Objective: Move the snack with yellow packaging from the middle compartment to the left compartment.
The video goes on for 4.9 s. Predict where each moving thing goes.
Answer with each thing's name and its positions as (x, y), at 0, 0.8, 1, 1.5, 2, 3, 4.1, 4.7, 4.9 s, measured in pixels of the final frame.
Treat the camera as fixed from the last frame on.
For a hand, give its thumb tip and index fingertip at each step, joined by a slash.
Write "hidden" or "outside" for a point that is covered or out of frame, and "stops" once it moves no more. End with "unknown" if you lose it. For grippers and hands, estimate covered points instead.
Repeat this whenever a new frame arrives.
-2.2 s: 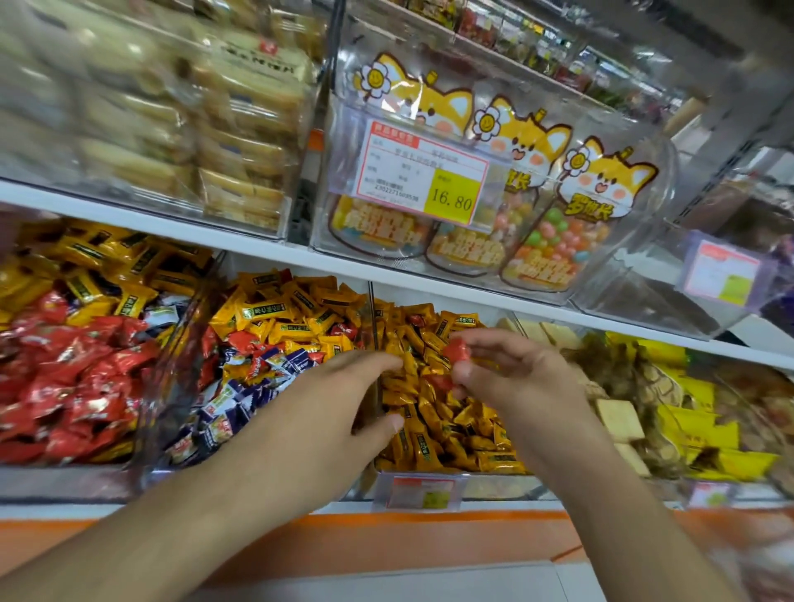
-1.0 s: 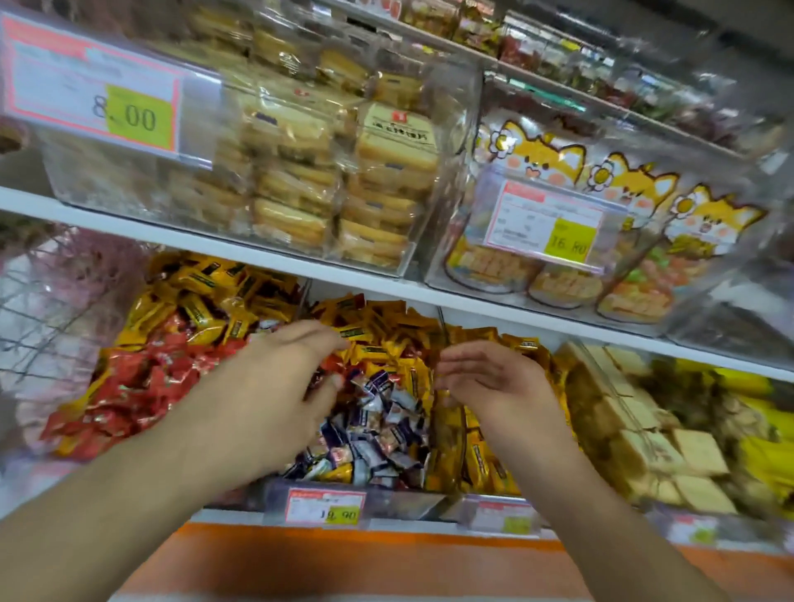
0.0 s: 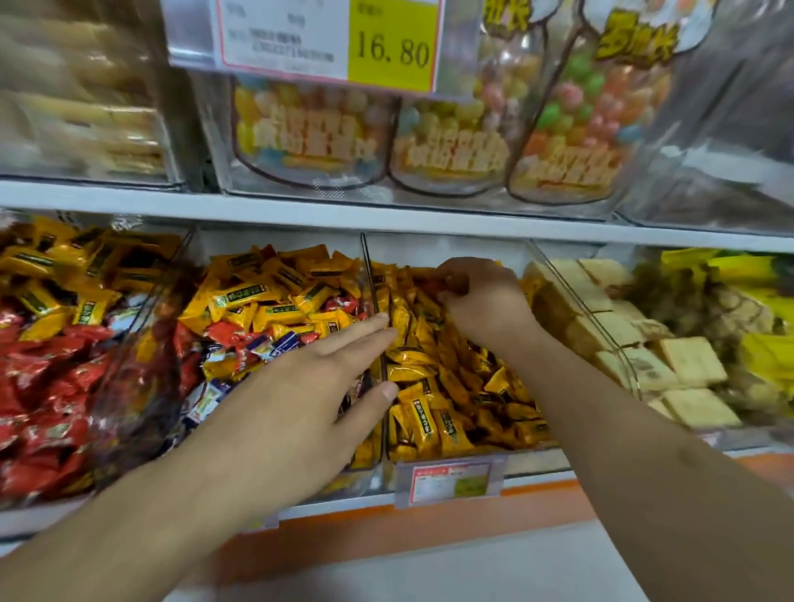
red wrapped candy: (437, 285) (44, 318) hidden hidden hidden hidden hidden hidden hidden
red wrapped candy: hidden hidden hidden hidden hidden (435, 353) (208, 335) hidden hidden
left hand: (402, 382)/(410, 307) (74, 332)/(61, 319) outside (396, 406)/(411, 309) (408, 425)/(428, 346) (403, 430)/(420, 343) (220, 348)/(208, 341) (307, 381)/(327, 301) (404, 419)/(414, 324)
right hand: (446, 289)/(433, 277) (280, 368)/(258, 365) (366, 321)/(354, 286) (408, 373)/(401, 305) (489, 353)/(494, 346) (448, 361)/(432, 340) (293, 340)/(289, 378) (499, 344)/(467, 325) (469, 398)/(461, 351)

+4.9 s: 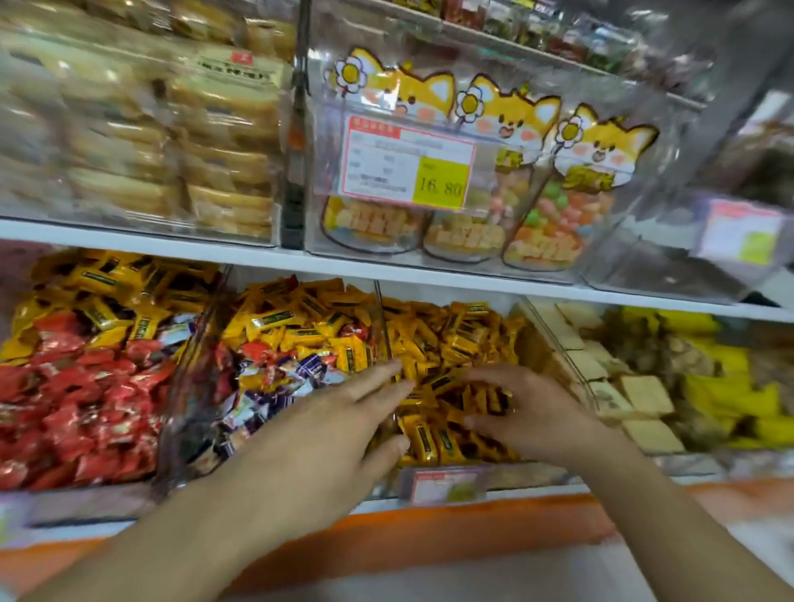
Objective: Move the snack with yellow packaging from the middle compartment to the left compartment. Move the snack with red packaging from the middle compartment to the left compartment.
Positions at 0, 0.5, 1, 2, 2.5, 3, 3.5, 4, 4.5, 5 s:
red wrapped candy: hidden hidden hidden hidden hidden hidden hidden (427, 377) (90, 327) hidden
left hand: (415, 427)/(425, 353) (418, 442)/(431, 378) (416, 446)/(431, 379) (413, 442)/(430, 372) (414, 444)/(432, 372) (418, 445)/(433, 374) (413, 444)/(429, 371) (403, 425)/(411, 346) (112, 337)/(107, 312) (221, 397)/(233, 325)
right hand: (462, 417)/(455, 377) (489, 382)/(486, 372) (493, 367)/(484, 329) (487, 376)/(477, 363) (475, 396)/(472, 381) (467, 373)/(458, 360) (477, 405)/(470, 409) (446, 373)/(449, 369) (339, 388)/(331, 397) (298, 380)/(297, 337)

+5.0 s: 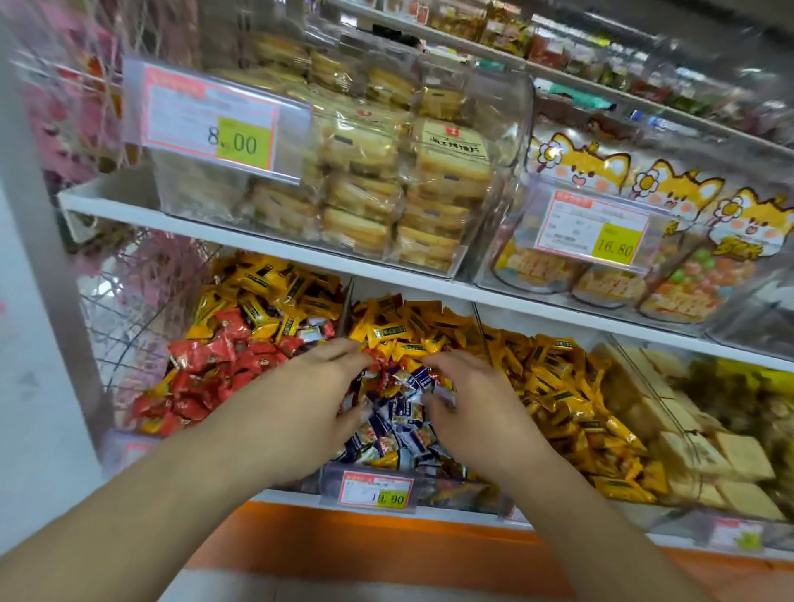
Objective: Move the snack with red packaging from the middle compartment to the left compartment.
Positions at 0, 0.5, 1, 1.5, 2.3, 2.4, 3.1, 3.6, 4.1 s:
yellow wrapped candy: hidden (444, 343) (441, 337) (548, 350) (556, 393) (553, 394) (591, 401) (581, 404) hidden
yellow wrapped candy: hidden hidden hidden hidden hidden hidden hidden (464, 382) (494, 375)
left hand: (376, 396)/(383, 336) (366, 387)/(375, 334) (371, 380)/(377, 339) (379, 368)/(389, 342) (387, 354)/(383, 327) (407, 347)/(406, 323) (473, 379)/(485, 335) (469, 376)/(475, 365) (490, 364)/(498, 349)
right hand: (423, 390)/(421, 352) (428, 348)/(431, 308) (428, 346)/(425, 322) (530, 344)/(533, 332) (542, 387)/(541, 368) (537, 392)/(535, 365) (576, 401)/(583, 368) (564, 402)/(565, 383) (509, 388)/(507, 350)

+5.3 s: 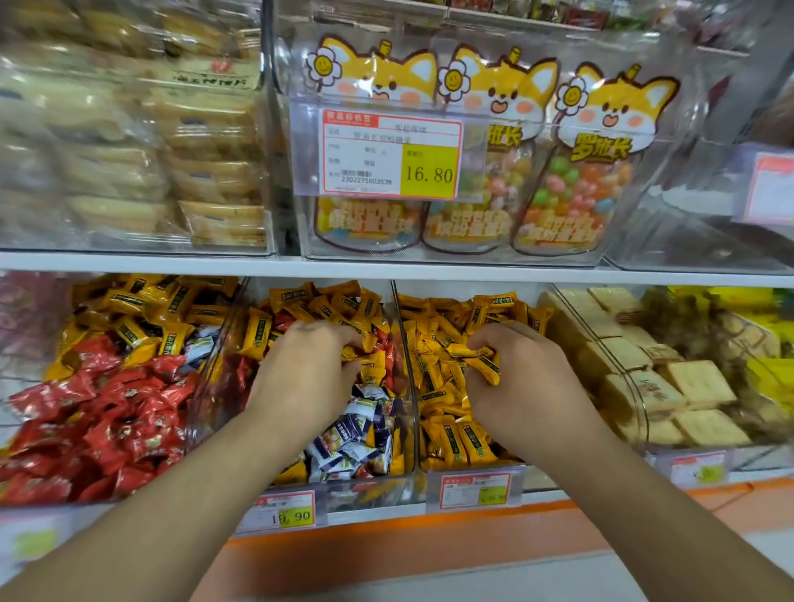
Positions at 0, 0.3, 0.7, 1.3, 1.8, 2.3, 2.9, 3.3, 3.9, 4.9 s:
yellow wrapped candy: (370, 365) (363, 365) (353, 375) (467, 358) (489, 366) hidden hidden hidden hidden hidden
yellow wrapped candy: hidden hidden hidden hidden (373, 373) (424, 350) (474, 379) (466, 373) hidden hidden
yellow wrapped candy: hidden hidden hidden hidden hidden hidden (359, 347) (343, 356) (420, 370) hidden
left hand: (362, 356)/(364, 331) (345, 365)/(352, 341) (351, 376)/(354, 365) (396, 373)/(389, 357) (371, 360)/(372, 369) (380, 343)/(384, 347) (355, 349)/(365, 322) (335, 341)/(346, 322) (400, 365)/(390, 341) (382, 365)/(387, 335)
right hand: (471, 365)/(469, 338) (468, 368)/(465, 345) (460, 371)/(456, 352) (446, 354)/(446, 355) (474, 362)/(466, 350) (421, 365)/(421, 330) (457, 369)/(455, 335) (452, 370)/(450, 335) (420, 377)/(423, 345) (417, 380)/(418, 308)

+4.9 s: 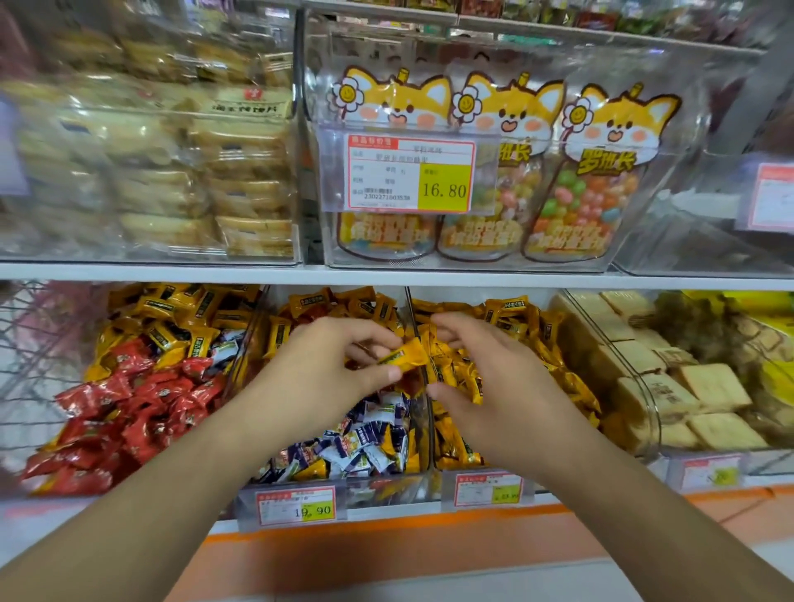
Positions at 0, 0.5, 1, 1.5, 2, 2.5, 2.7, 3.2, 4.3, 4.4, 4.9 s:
yellow wrapped candy: (407, 356) (527, 360) (506, 369) hidden hidden hidden hidden hidden hidden hidden hidden
yellow wrapped candy: hidden hidden (354, 329) (424, 368) (502, 370) (503, 370) hidden hidden hidden hidden hidden
yellow wrapped candy: hidden hidden hidden hidden (350, 357) (376, 333) (427, 364) (502, 363) (498, 354) (501, 349) (479, 377)
left hand: (398, 367)/(402, 338) (369, 337)/(366, 305) (368, 343)/(364, 314) (451, 405)/(440, 320) (348, 362)/(353, 328) (364, 344)/(369, 319) (428, 375)/(435, 347) (391, 446)/(409, 426) (405, 408)/(411, 392) (403, 440)/(415, 411) (366, 423)/(362, 418)
right hand: (432, 381)/(433, 312) (514, 366)/(520, 337) (490, 370)/(490, 344) (440, 360)/(442, 361) (488, 369)/(492, 350) (467, 359)/(469, 336) (440, 357)/(433, 336) (486, 363)/(480, 346) (481, 362)/(490, 314) (485, 362)/(491, 321) (460, 378)/(456, 349)

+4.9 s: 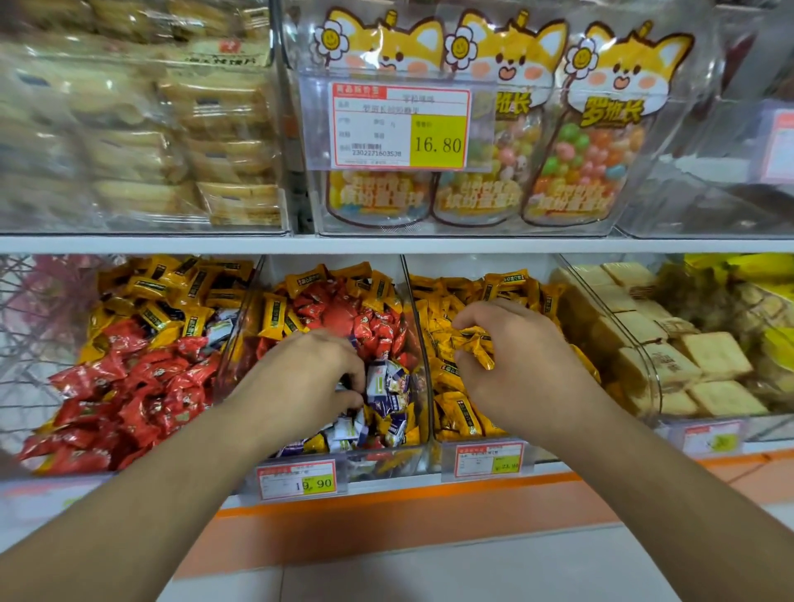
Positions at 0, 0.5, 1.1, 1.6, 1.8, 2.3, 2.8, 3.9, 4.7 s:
yellow wrapped candy: hidden (408, 415) (391, 372) (435, 366) (453, 363) (445, 378) (443, 375) (478, 341) (454, 374)
left hand: (365, 398)/(361, 393) (417, 428)/(418, 398) (394, 384)/(394, 354) (397, 384)/(405, 368) (390, 431)/(396, 417) (331, 374)/(338, 361) (409, 435)/(416, 420) (397, 426)/(382, 421) (373, 341)/(378, 350)
right hand: (459, 351)/(454, 321) (458, 355)/(451, 326) (451, 356)/(443, 325) (508, 355)/(519, 300) (435, 369)/(420, 346) (424, 381)/(417, 383) (431, 378)/(417, 383) (471, 349)/(470, 317) (411, 374)/(404, 345)

